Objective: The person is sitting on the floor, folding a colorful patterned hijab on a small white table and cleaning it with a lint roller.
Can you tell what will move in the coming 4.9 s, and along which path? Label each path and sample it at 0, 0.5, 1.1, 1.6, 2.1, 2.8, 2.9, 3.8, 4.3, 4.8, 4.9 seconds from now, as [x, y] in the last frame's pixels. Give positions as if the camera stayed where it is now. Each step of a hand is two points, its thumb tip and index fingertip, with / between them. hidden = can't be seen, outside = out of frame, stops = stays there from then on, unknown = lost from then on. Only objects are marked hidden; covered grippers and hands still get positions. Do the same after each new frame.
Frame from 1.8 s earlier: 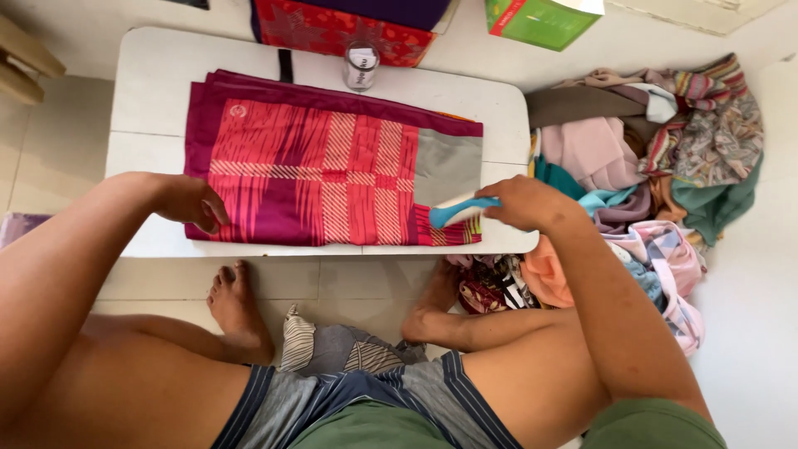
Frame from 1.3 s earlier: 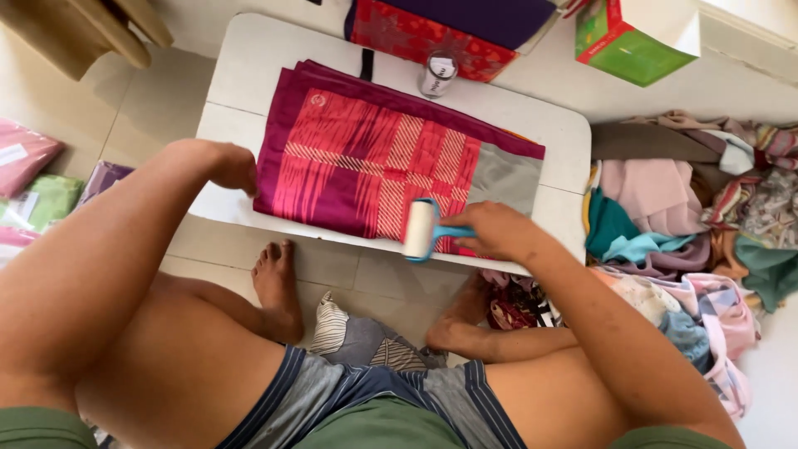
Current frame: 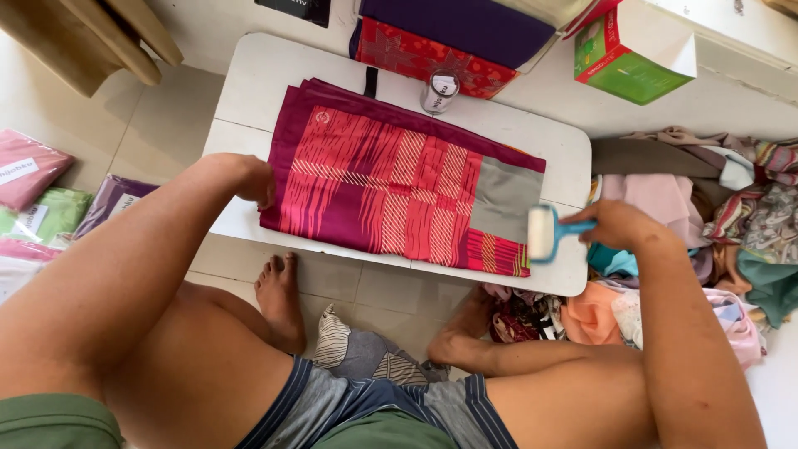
magenta patterned hijab: [397, 185] [397, 185] [397, 185] [397, 185] [397, 185] [397, 185] [397, 185] [408, 182] [413, 215] [406, 203] [405, 193]
blue lint roller: [556, 232] [436, 181] [320, 112] [294, 94] [611, 39] [690, 81] stops
left hand: [261, 205]/[266, 201] [283, 209]/[286, 189] [268, 179]/[253, 157] [285, 192]/[282, 180] [285, 180]/[290, 169] [275, 238]/[292, 207] [273, 234]/[290, 208] [262, 208]/[267, 202] [254, 106]/[258, 101] [296, 94]/[300, 91] [299, 94]/[305, 68]
right hand: [581, 240]/[561, 221] [459, 191]/[443, 174] [347, 118]/[328, 104] [320, 104]/[302, 86] [669, 81]/[668, 26] [521, 183]/[546, 163] [486, 257]/[490, 223] [568, 255]/[558, 241] [622, 199]/[613, 190] [561, 165]/[555, 159] [552, 161]/[559, 139]

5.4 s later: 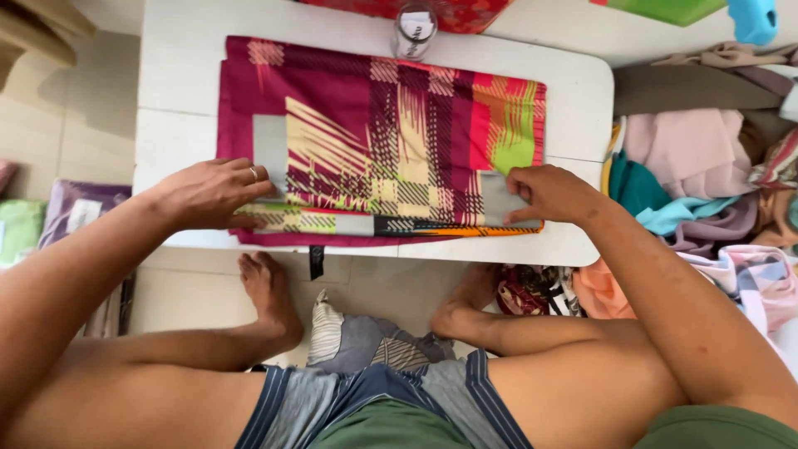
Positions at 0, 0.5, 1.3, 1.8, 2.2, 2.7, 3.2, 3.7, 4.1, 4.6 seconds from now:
left hand: [259, 217]/[267, 186] [258, 202]/[258, 185] [246, 186]/[253, 179] [241, 225]/[247, 218] [247, 244]/[246, 231] [292, 180]/[292, 105] [273, 171]/[269, 77] [251, 231]/[275, 132] [236, 171]/[232, 122] [456, 135]/[467, 134]
right hand: [512, 223]/[519, 197] [519, 225]/[522, 209] [529, 214]/[529, 208] [539, 218]/[532, 213] [538, 232]/[527, 223] [501, 198]/[504, 131] [515, 207]/[512, 125] [522, 241]/[509, 150] [529, 198]/[551, 200] [537, 228]/[543, 227]

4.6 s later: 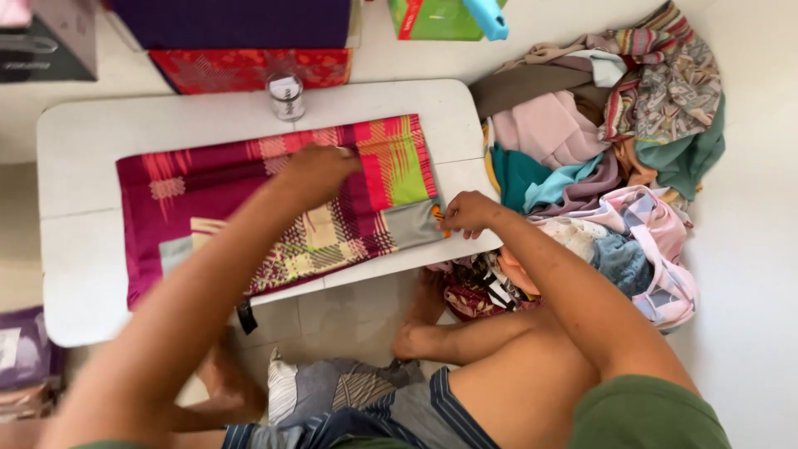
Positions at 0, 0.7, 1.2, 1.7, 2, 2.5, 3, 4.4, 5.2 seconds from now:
blue lint roller: [486, 16] [486, 16] [486, 16] [486, 16] [486, 16] [486, 16] [486, 16] [421, 196] [398, 131]
left hand: [337, 173]/[348, 169] [405, 109]/[396, 112] [403, 106]/[395, 106] [295, 265]/[281, 215] [248, 300]/[225, 238] [206, 326]/[193, 240] [157, 270]/[144, 249] [159, 278]/[167, 267] [175, 263]/[171, 226]
right hand: [443, 228]/[450, 226] [444, 239]/[455, 241] [450, 233]/[464, 239] [426, 223]/[419, 194] [422, 248]/[401, 201] [437, 240]/[407, 188] [428, 69]/[437, 55] [443, 188]/[447, 181] [421, 149]/[422, 130]

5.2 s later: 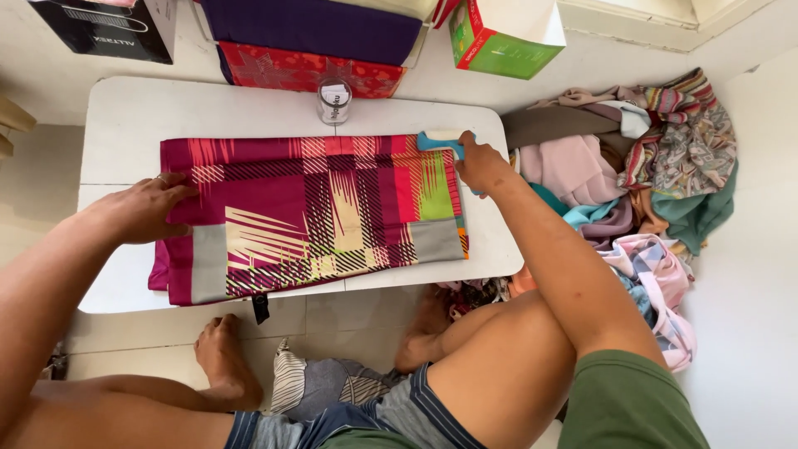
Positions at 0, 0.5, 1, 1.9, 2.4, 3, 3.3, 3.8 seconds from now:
blue lint roller: [444, 142] [446, 191] [458, 204] [186, 244] [216, 245] [348, 164] [206, 159] [286, 160]
left hand: [189, 229]/[191, 190] [181, 226]/[184, 207] [180, 269]/[199, 261] [181, 212]/[177, 197] [162, 215]/[163, 205] [147, 205]/[149, 202] [143, 207]/[146, 204] [150, 226]/[184, 217]
right hand: [462, 164]/[465, 145] [468, 201]/[469, 192] [490, 216]/[472, 198] [234, 247]/[207, 238] [262, 245]/[235, 234] [383, 165]/[356, 151] [248, 158]/[221, 149] [330, 166]/[301, 152]

